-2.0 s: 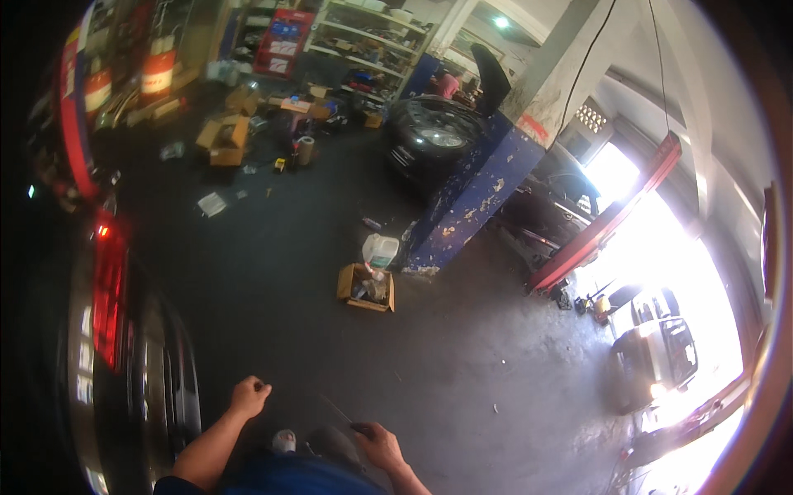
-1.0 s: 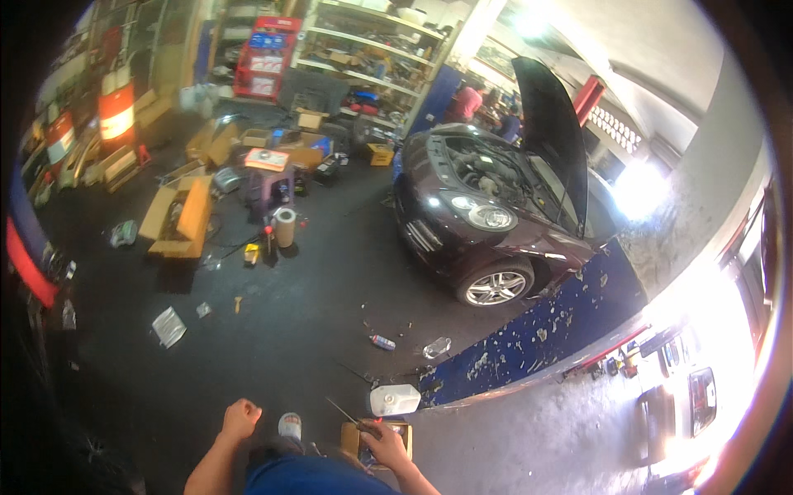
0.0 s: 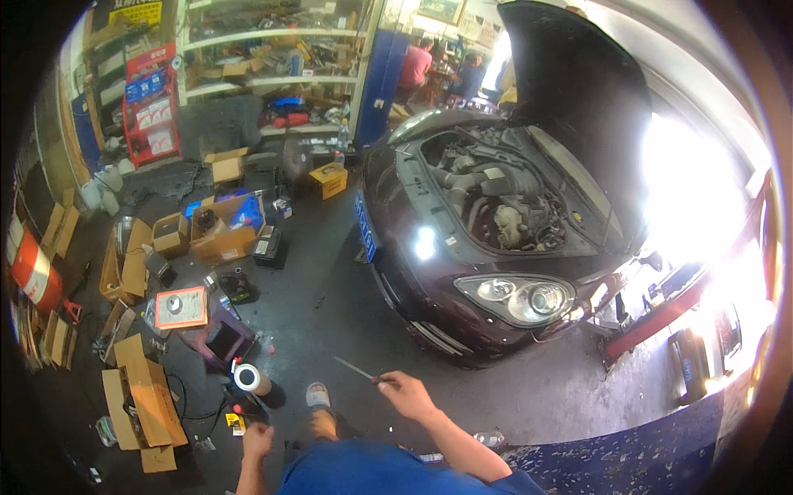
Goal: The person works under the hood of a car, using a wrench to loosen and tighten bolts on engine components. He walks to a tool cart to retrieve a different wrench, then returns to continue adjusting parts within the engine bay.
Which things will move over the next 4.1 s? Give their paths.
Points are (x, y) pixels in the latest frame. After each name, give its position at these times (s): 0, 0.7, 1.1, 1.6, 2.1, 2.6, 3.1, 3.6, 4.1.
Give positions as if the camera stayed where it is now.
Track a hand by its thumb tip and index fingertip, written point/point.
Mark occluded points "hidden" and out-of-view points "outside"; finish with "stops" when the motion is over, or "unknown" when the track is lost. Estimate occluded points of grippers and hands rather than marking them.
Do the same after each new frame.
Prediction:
long screwdriver with black and orange handle: (369, 376) (349, 190) (352, 135) (382, 111) (411, 100) (444, 106) (458, 106) (490, 128) (494, 139)
left hand: (271, 429)/(264, 430) (268, 251)/(262, 253) (274, 198)/(269, 203) (328, 124)/(326, 125) (352, 115)/(350, 116) (406, 108)/(407, 110) (447, 106)/(448, 109) (471, 111)/(471, 115) (487, 124)/(487, 127)
right hand: (382, 387)/(382, 379) (359, 193)/(358, 197) (359, 138)/(359, 141) (385, 115)/(385, 117) (407, 103)/(411, 104) (434, 103)/(439, 106) (450, 102)/(453, 106) (485, 126)/(487, 130) (492, 135)/(491, 140)

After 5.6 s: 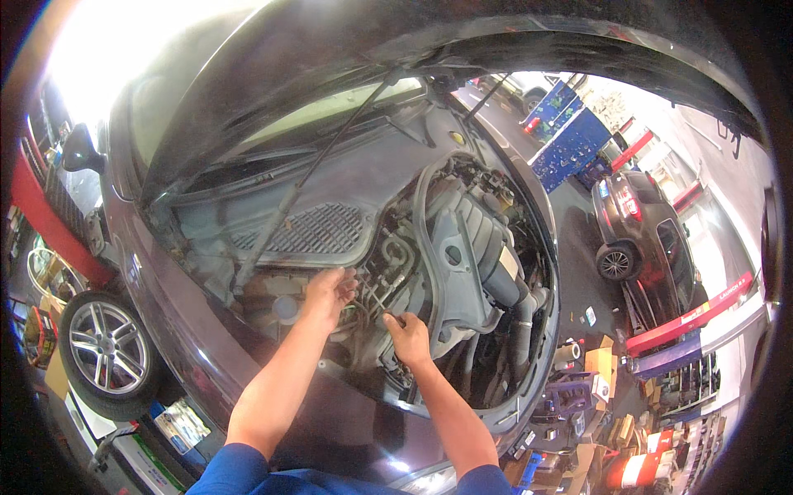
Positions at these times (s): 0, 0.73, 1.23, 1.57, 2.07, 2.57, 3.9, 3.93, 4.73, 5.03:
long screwdriver with black and orange handle: (385, 309) (425, 289) (412, 311) (398, 301) (388, 270) (389, 295) (406, 192) (405, 191) (387, 140) (384, 141)
left hand: (339, 270)/(344, 269) (336, 271)/(336, 259) (351, 280)/(342, 249) (356, 280)/(346, 245) (352, 280)/(346, 246) (353, 280)/(347, 250) stops
right hand: (387, 318)/(398, 322) (435, 304)/(437, 303) (430, 327)/(431, 324) (406, 310)/(411, 303) (388, 271)/(396, 273) (382, 300)/(388, 297) (414, 188)/(420, 181) (413, 187)/(420, 181) (394, 144)/(404, 137) (388, 146)/(397, 139)

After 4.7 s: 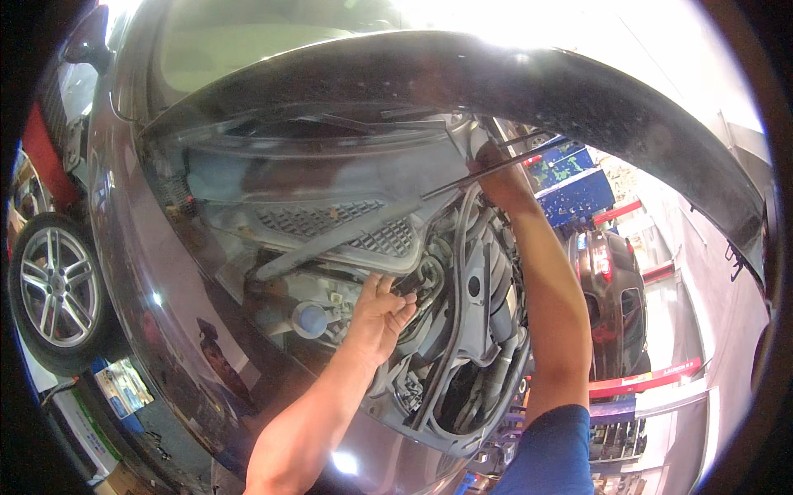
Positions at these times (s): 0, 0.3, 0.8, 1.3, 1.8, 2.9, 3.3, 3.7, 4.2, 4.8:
long screwdriver with black and orange handle: (465, 156) (463, 157) (464, 159) (462, 156) (461, 155) (465, 159) (468, 160) (464, 152) (448, 191) (462, 205)
right hand: (472, 164)/(482, 159) (468, 165)/(476, 160) (472, 166)/(490, 165) (467, 164)/(481, 161) (464, 162)/(474, 159) (470, 175)/(476, 166) (476, 166)/(484, 160) (473, 152)/(470, 149) (468, 146)/(462, 147) (504, 167)/(494, 175)

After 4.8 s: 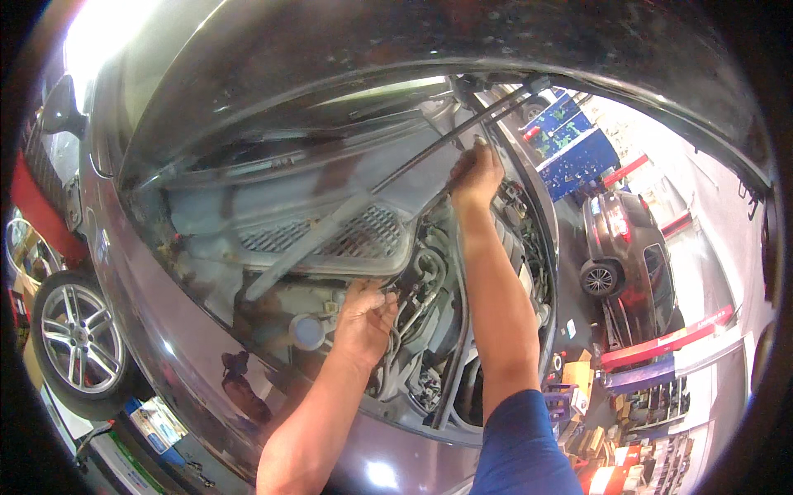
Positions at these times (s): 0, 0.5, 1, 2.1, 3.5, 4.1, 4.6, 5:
long screwdriver with black and orange handle: (444, 191) (462, 227) (453, 238) (460, 239) hidden hidden hidden hidden
grey plastic cowl vent grille: (328, 239) (331, 239) (334, 237) (348, 236) (381, 243) (385, 235) (375, 230) (372, 228)
left hand: (382, 297)/(373, 272) (377, 296)/(370, 273) (374, 294)/(367, 275) (363, 289)/(364, 270) (361, 273)/(350, 242) (369, 269)/(352, 234) (361, 253)/(343, 230) (360, 246)/(364, 212)
right hand: (480, 142)/(471, 153) (485, 218)/(488, 225) (469, 246)/(460, 238) (465, 247)/(471, 244) (427, 278)/(423, 265) (418, 249)/(414, 238) stops

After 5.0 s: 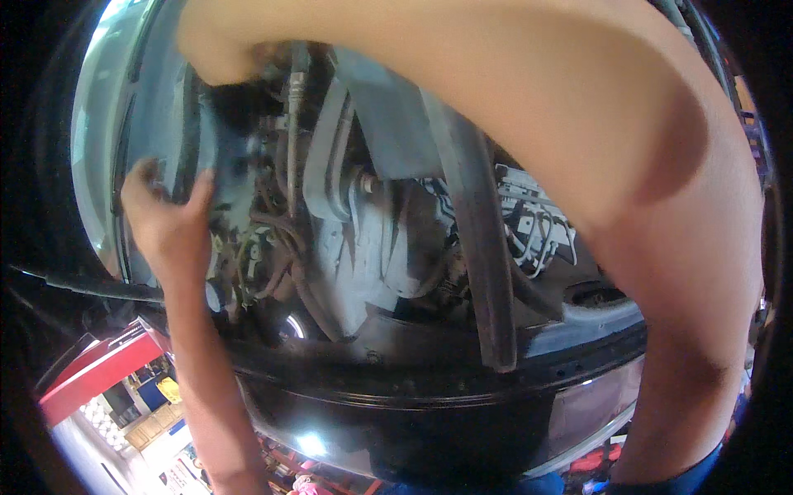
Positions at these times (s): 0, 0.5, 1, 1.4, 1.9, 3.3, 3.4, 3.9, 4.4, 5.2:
long screwdriver with black and orange handle: hidden (220, 54) (222, 84) hidden hidden (208, 82) (214, 85) (229, 77) (345, 96) (366, 294)
grey plastic cowl vent grille: (181, 142) (168, 155) (160, 161) (162, 172) (161, 182) (159, 184) (161, 181) (129, 181) (182, 178) (164, 180)
left hand: (187, 175)/(151, 158) (156, 158)/(157, 111) (147, 145)/(151, 101) (145, 142)/(148, 93) (148, 132)/(159, 81) (150, 143)/(155, 96) (150, 140)/(155, 93) (116, 140)/(119, 101) (228, 152)/(205, 121) (174, 149)/(161, 124)
right hand: (244, 70)/(241, 62) (264, 60)/(260, 49) (284, 72)/(285, 56) (262, 102)/(270, 88) (237, 118)/(251, 113) (267, 80)/(273, 69) (269, 77)/(276, 70) (228, 77)/(258, 103) (355, 124)/(361, 116) (394, 381)/(388, 339)

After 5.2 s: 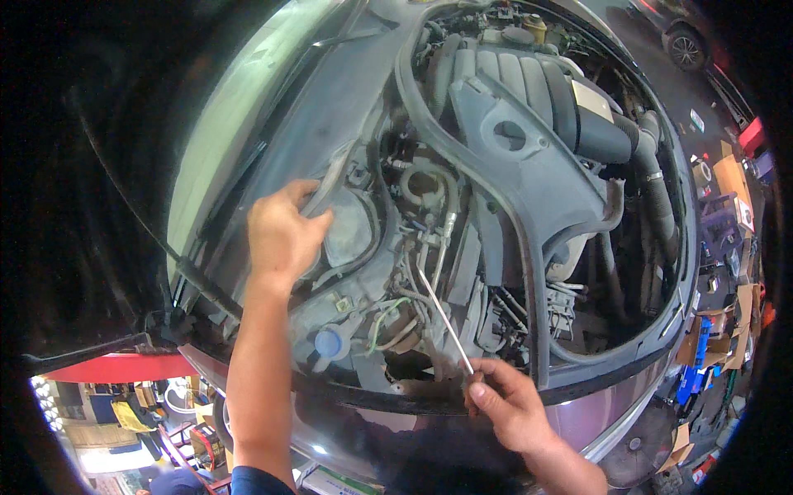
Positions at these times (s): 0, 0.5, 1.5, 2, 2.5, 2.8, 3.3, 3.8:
long screwdriver with black and orange handle: (455, 337) (461, 350) (451, 364) (461, 357) (550, 316) (508, 255) (553, 204) (565, 98)
grey plastic cowl vent grille: (304, 229) (306, 218) (299, 225) (296, 240) (310, 275) (331, 274) (403, 213) (407, 58)
left hand: (324, 211)/(313, 185) (342, 225)/(327, 199) (357, 241)/(342, 204) (381, 268)/(367, 229) (452, 298)/(447, 278) (459, 306)/(455, 291) (466, 372)/(467, 360) (468, 354)/(462, 348)
right hand: (470, 388)/(461, 368) (469, 392)/(464, 369) (468, 406)/(463, 381) (473, 399)/(467, 377) (517, 357)/(521, 340) (492, 276)/(491, 269) (544, 203)/(545, 205) (547, 90)/(549, 102)

